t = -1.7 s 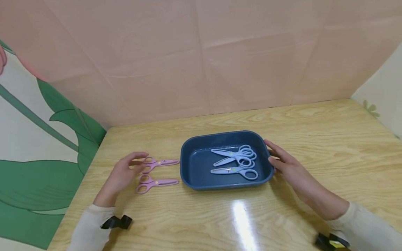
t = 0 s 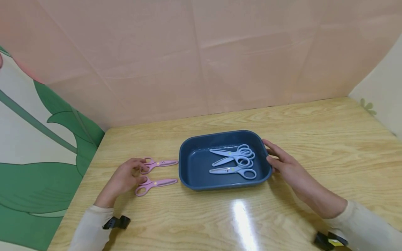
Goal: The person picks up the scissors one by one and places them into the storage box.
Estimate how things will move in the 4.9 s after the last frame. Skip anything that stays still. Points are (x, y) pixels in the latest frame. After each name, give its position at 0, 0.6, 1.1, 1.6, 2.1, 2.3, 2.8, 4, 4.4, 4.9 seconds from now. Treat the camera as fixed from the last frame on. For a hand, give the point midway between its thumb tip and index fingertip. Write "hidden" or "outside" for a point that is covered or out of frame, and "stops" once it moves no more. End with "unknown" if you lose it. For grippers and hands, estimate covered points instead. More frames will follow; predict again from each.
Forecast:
pink scissors: (155, 184) (155, 184) (155, 183) (155, 181) (155, 179) (155, 179) (156, 178) (155, 171) (153, 168) (152, 165)
left hand: (154, 176) (152, 186) (151, 187) (151, 184) (151, 180) (152, 180) (153, 179) (150, 173) (148, 170) (147, 169)

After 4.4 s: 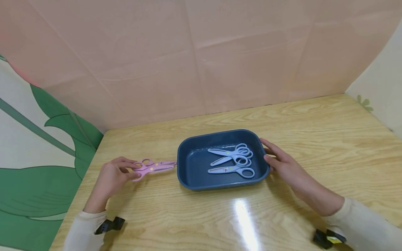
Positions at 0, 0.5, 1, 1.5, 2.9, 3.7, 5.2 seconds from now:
pink scissors: (151, 169) (150, 167) (148, 162) (149, 162) (164, 163) (173, 161) (178, 163)
left hand: (147, 172) (146, 170) (144, 167) (144, 166) (161, 165) (169, 164) (171, 165)

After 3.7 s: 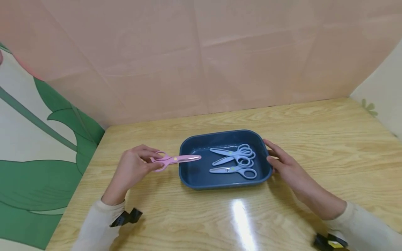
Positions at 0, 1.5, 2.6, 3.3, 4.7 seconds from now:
pink scissors: (175, 160) (180, 162) (186, 164) (193, 167) (203, 169)
left hand: (171, 162) (173, 163) (179, 165) (184, 167) (197, 166)

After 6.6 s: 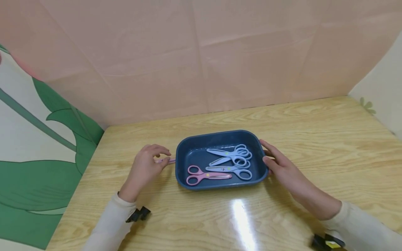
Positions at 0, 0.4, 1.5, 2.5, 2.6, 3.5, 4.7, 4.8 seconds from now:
left hand: (177, 158) (166, 160) (156, 163) (154, 166) (153, 165) (157, 161) stops

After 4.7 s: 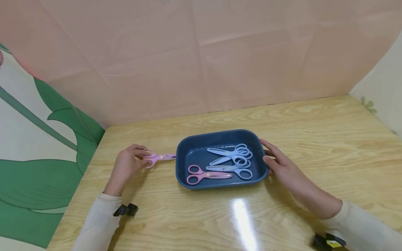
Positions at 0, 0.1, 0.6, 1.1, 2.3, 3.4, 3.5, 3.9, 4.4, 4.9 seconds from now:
pink scissors: (161, 157) (160, 156) (161, 156) (160, 152) (159, 150) (158, 149) (158, 149) (161, 150) (165, 152) (166, 154)

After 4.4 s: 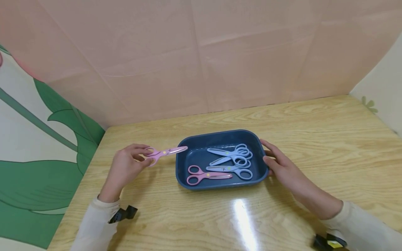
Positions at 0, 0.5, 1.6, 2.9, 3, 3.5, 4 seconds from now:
pink scissors: (165, 153) (166, 154) (170, 158) (183, 159) (184, 159) (185, 159) (190, 162)
left hand: (160, 157) (161, 158) (164, 159) (178, 159) (179, 159) (181, 159) (184, 161)

